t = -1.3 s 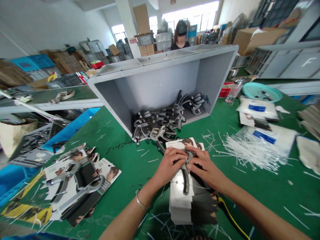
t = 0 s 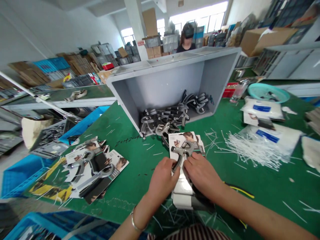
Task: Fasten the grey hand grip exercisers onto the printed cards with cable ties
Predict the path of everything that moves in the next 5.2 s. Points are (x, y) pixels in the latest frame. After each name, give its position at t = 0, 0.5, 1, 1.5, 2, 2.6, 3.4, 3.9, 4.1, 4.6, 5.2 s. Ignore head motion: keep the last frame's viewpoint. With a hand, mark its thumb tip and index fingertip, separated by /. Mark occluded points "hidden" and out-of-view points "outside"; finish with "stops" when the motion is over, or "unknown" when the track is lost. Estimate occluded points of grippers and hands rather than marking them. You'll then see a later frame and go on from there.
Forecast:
left hand: (177, 168)/(178, 166) (177, 165)/(180, 165) (181, 167)/(181, 159) (181, 167)/(182, 159) (180, 166)/(181, 159) (180, 166)/(181, 159) (179, 165)/(178, 158) (180, 166)/(182, 159) (178, 165)/(182, 160) (176, 165)/(177, 164) (179, 172)/(177, 160)
right hand: (185, 167)/(186, 171) (182, 167)/(180, 168) (188, 167)/(192, 170) (187, 166)/(190, 170) (186, 166)/(189, 169) (187, 167)/(190, 168) (186, 166)/(189, 171) (185, 166)/(188, 171) (184, 166)/(186, 170) (182, 166)/(183, 168) (176, 166)/(177, 168)

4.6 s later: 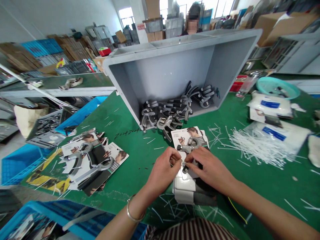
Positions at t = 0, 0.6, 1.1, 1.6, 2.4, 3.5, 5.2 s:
grey hand grip exerciser: (190, 148) (188, 146) (184, 149) (177, 151) (195, 145) (184, 134) (73, 157)
printed card: (190, 155) (191, 156) (185, 154) (178, 153) (194, 143) (189, 136) (76, 158)
yellow and black cutting pliers: (235, 208) (235, 208) (229, 191) (254, 183) (218, 169) (192, 176) (229, 174)
printed card: hidden hidden (203, 175) (203, 175) (203, 175) (203, 175) (190, 160)
left hand: (180, 161)/(181, 160) (183, 168)/(181, 156) (166, 153)/(164, 148) (171, 154)/(165, 147) (187, 154)/(180, 136) (176, 141)/(178, 136) (180, 158)/(178, 152)
right hand: (186, 163)/(187, 164) (180, 163)/(181, 164) (228, 191)/(230, 173) (263, 186)/(243, 177) (221, 174)/(208, 176) (194, 179)/(180, 177) (224, 154)/(221, 152)

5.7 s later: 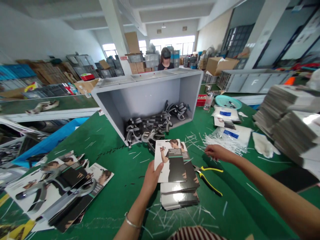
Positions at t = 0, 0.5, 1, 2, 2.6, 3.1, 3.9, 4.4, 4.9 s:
printed card: (170, 161) (160, 164) (155, 170) (157, 170) (159, 168) (159, 167) (160, 168) (160, 166) (160, 165)
white cable tie: hidden (194, 128) (163, 158) (169, 164) (162, 163) (157, 161) (157, 164) stops
left hand: (164, 163)/(163, 159) (153, 166)/(153, 160) (140, 169)/(146, 167) (151, 167)/(151, 160) (153, 165)/(154, 166) (152, 175)/(152, 172) (156, 170)/(156, 170) (156, 167)/(157, 169) (156, 165)/(156, 161)
right hand: (206, 153)/(206, 155) (188, 135)/(188, 135) (158, 158)/(156, 158) (161, 160)/(158, 159) (157, 162)/(155, 164) (157, 159)/(155, 162) (159, 161)/(157, 162) (164, 162)/(158, 162) (162, 163)/(159, 162)

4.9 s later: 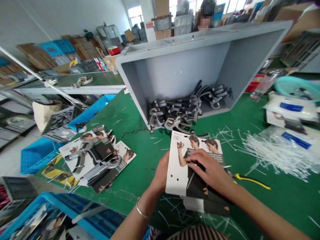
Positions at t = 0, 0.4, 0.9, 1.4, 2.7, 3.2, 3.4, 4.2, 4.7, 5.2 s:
printed card: (187, 165) (189, 163) (189, 160) (190, 154) (200, 179) (197, 176) (197, 176) (199, 176) (196, 179) (198, 182)
white cable tie: (187, 163) (191, 178) (199, 177) (200, 168) (186, 189) (185, 186) (185, 186) (193, 192) (190, 195) (193, 200)
white cable tie: hidden hidden hidden (229, 141) (208, 155) (196, 166) (195, 159) (193, 148) (183, 154) (185, 152)
left hand: (183, 163)/(182, 158) (174, 152)/(181, 151) (185, 159)/(183, 149) (176, 162)/(176, 155) (179, 159)/(180, 152) (177, 157)/(178, 150) (177, 157)/(179, 148) (179, 163)/(177, 157) (173, 167)/(177, 161) (178, 169)/(179, 164)
right hand: (190, 163)/(186, 161) (192, 163)/(187, 163) (234, 148)/(232, 148) (233, 138)/(229, 138) (201, 154)/(196, 149) (197, 168)/(190, 164) (196, 161)/(189, 159) (187, 148)/(186, 151) (183, 151)/(178, 151) (185, 153)/(181, 155)

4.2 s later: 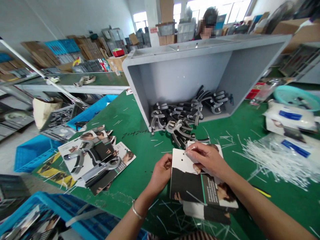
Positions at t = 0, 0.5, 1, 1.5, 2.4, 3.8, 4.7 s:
printed card: (201, 181) (198, 184) (199, 187) (202, 194) (198, 189) (200, 170) (206, 172)
grey hand grip exerciser: (175, 129) (175, 129) (175, 129) (175, 129) (175, 129) (183, 126) (204, 155)
white cable tie: (194, 197) (191, 200) (194, 206) (209, 215) hidden (202, 176) hidden
white cable tie: (195, 153) (184, 158) (187, 157) (189, 156) (185, 158) (204, 189) hidden
left hand: (180, 167)/(178, 161) (174, 171)/(178, 165) (179, 173)/(180, 169) (182, 174)/(183, 172) (181, 172)/(179, 166) (187, 179)/(179, 168) (189, 158)/(192, 149)
right hand: (189, 153)/(188, 155) (185, 155)/(180, 155) (187, 157)/(182, 160) (189, 158)/(185, 161) (186, 158)/(182, 160) (187, 129)/(187, 128) (235, 170)/(220, 162)

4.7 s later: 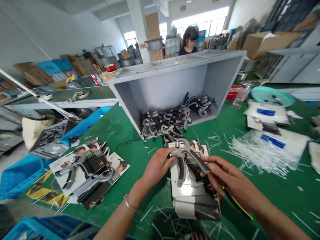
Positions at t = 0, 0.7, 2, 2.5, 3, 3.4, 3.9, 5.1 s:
grey hand grip exerciser: (184, 155) (186, 167) (186, 166) (184, 163) (186, 165) stops
left hand: (175, 160)/(177, 151) (189, 161)/(190, 162) (186, 157)/(187, 159) (196, 186)/(196, 189) (178, 187)/(178, 184) (176, 183)/(180, 183) (181, 184)/(180, 175) (180, 187)/(187, 177)
right hand: (211, 165)/(202, 160) (189, 166)/(190, 168) (189, 161)/(186, 160) (189, 160)/(186, 152) (189, 189)/(189, 191) (188, 185)/(186, 187) (192, 183)/(194, 188) (185, 184)/(187, 184)

